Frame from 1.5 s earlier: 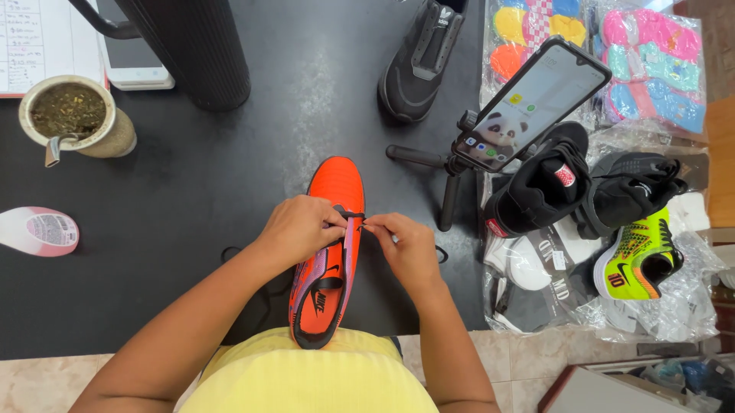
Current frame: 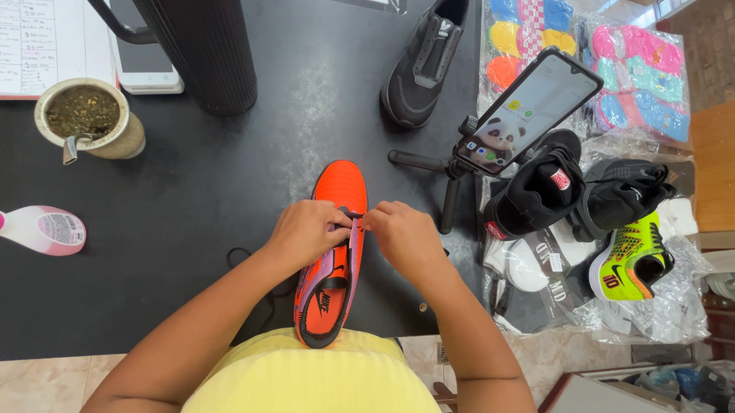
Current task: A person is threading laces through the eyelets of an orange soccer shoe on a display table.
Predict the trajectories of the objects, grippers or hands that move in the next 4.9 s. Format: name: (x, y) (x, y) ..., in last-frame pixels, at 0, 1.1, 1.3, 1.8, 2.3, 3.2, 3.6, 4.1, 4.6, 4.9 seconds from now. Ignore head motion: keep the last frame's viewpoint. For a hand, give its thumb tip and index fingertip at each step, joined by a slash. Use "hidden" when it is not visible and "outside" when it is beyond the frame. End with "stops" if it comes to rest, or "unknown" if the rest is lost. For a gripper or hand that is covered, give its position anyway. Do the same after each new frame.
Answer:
black shoelace: (353, 216) (354, 218) (355, 218) (362, 221) (335, 224) (333, 223) (337, 223) (341, 218) stops
left hand: (347, 232)/(351, 228) (347, 231)/(342, 234) (346, 232)/(340, 234) (338, 231)/(337, 225) (161, 254)/(159, 258) (317, 231)/(305, 235) (313, 230)/(304, 236) (318, 232)/(310, 238) (325, 234)/(314, 237) (324, 234)/(313, 239)
right hand: (369, 224)/(367, 228) (364, 220)/(363, 214) (365, 219)/(367, 222) (343, 239)/(363, 225) (352, 234)/(362, 227) (338, 219)/(344, 218) (346, 210)/(359, 228) (359, 215)/(361, 234) (362, 201)/(370, 235) (361, 210)/(369, 225)

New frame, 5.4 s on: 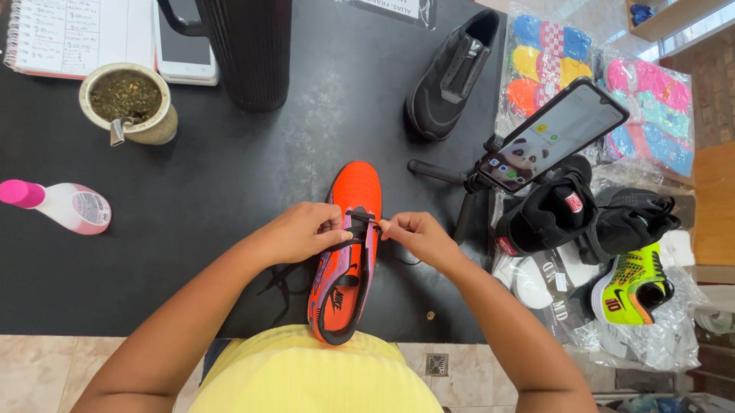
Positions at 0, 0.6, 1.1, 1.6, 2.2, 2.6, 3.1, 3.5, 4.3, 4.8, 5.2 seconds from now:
left hand: (345, 236)/(333, 239) (344, 236)/(332, 240) (343, 211)/(343, 211) (352, 221)/(345, 214) (355, 220)/(355, 207) (353, 214)/(343, 204) (360, 214)/(351, 207) (367, 213)/(363, 208) (354, 209)/(348, 215) (353, 219)/(344, 214) (353, 197)/(346, 211)
right hand: (383, 223)/(382, 239) (371, 220)/(369, 231) (368, 232)/(373, 231) (358, 234)/(370, 227) (360, 235)/(374, 217) (364, 238)/(366, 236) (359, 238)/(368, 213) (355, 243)/(367, 214) (361, 237)/(374, 219) (365, 232)/(370, 225) (372, 223)/(372, 229)

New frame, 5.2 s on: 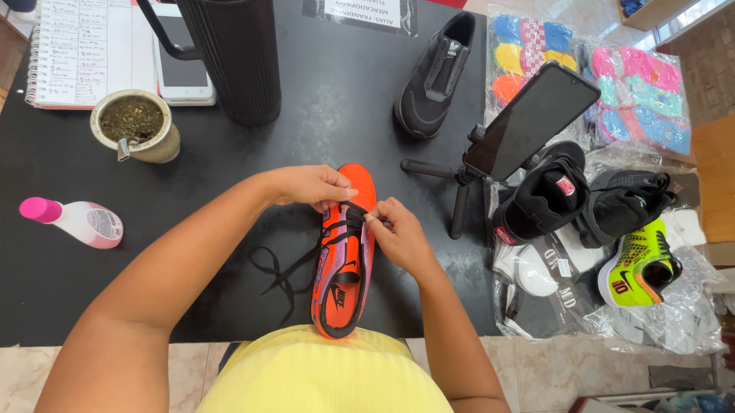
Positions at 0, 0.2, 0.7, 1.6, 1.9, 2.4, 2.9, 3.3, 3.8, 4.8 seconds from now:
left hand: (350, 196)/(345, 211) (349, 198)/(345, 210) (345, 208)/(344, 211) (340, 242)/(332, 237) (337, 241)/(329, 247) (324, 242)/(320, 251) (296, 251)/(290, 261) (314, 235)/(308, 239) (304, 240)/(292, 247) (318, 239)/(313, 245)
right hand: (370, 219)/(371, 226) (375, 224)/(375, 231) (387, 223)/(386, 235) (376, 221)/(379, 240) (373, 213)/(374, 230) (355, 235)/(374, 238) (352, 236)/(370, 237) (368, 210)/(371, 230) (356, 235)/(370, 233) (352, 237)/(371, 232)

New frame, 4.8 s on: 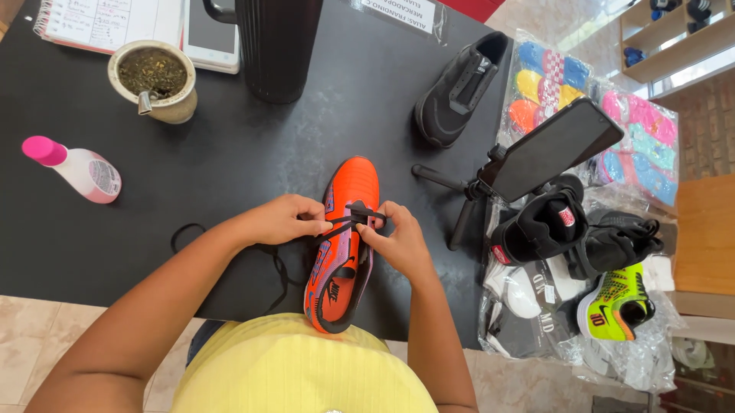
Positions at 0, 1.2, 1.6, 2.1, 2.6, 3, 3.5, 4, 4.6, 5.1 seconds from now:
black shoelace: (354, 219) (357, 225) (355, 223) (331, 213) (335, 210) (345, 209) (350, 205) (355, 207) (348, 206) (348, 204)
left hand: (324, 228)/(318, 232) (324, 237)/(319, 234) (320, 215)/(302, 237) (163, 200)/(161, 223) (229, 227)/(240, 237) (328, 218)/(330, 218) (341, 211)/(340, 205) (345, 212)/(345, 208) (361, 242)/(347, 220) (354, 243)/(336, 221)
right hand: (359, 231)/(379, 229) (541, 398)/(521, 385) (429, 291)/(436, 263) (358, 216)/(358, 208) (360, 209)/(364, 205) (359, 219)/(365, 212) (353, 222)/(354, 219) stops

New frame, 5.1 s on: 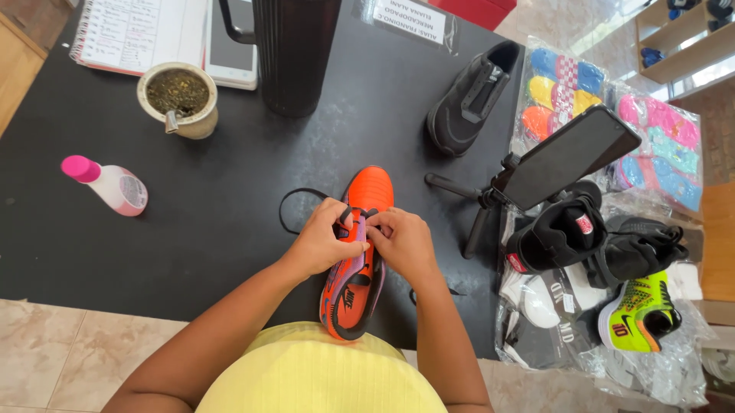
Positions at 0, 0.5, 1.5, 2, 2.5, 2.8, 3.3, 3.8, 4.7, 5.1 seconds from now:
black shoelace: (359, 215) (369, 225) (375, 231) (373, 228) (372, 228) (372, 225) (374, 224) (377, 228) (374, 237) (372, 241)
left hand: (366, 253)/(348, 232) (356, 248)/(342, 232) (342, 217)/(338, 222) (340, 221)/(342, 232) (343, 224)/(345, 233) (347, 220)/(349, 228) (346, 219)/(351, 230) (382, 240)/(354, 220) (376, 241)/(360, 215) (381, 244)/(367, 232)
right hand: (366, 231)/(367, 226) (398, 248)/(402, 250) (427, 287)/(420, 276) (395, 263)/(396, 255) (389, 257)/(398, 248) (388, 251)/(396, 245) (402, 255)/(402, 253) (409, 259)/(399, 265) (486, 343)/(483, 344) (530, 371)/(523, 373)

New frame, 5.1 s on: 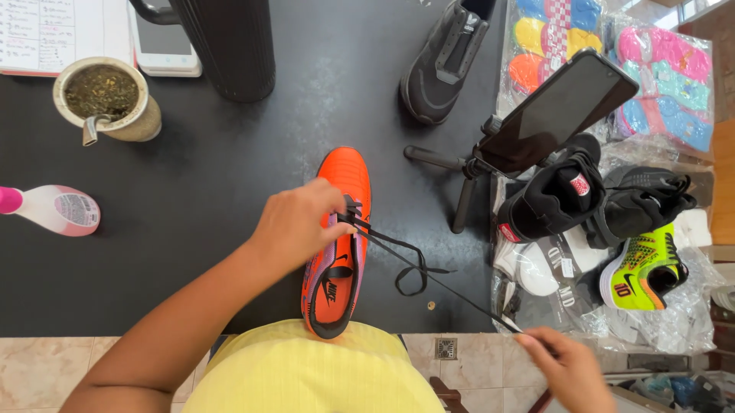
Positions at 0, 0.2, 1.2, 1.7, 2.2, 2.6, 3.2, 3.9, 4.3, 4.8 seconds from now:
black shoelace: (355, 223) (354, 221) (340, 229) (347, 219) (355, 216) stops
left hand: (354, 233)/(337, 221) (373, 275)/(379, 286) (188, 270)/(206, 274) (330, 239)/(328, 237) (333, 232)/(329, 223) (331, 240)/(325, 237) (338, 232)/(331, 241) (345, 230)/(347, 231) (347, 231)/(344, 233) (346, 229)/(340, 238)
right hand: (526, 340)/(520, 341) (626, 341)/(610, 347) (714, 304)/(718, 314) (375, 239)/(371, 235) (400, 214)/(395, 212) (387, 225)/(382, 223) (376, 227)/(370, 231) (366, 222)/(365, 224) (364, 234)/(358, 223) (363, 231)/(363, 217)

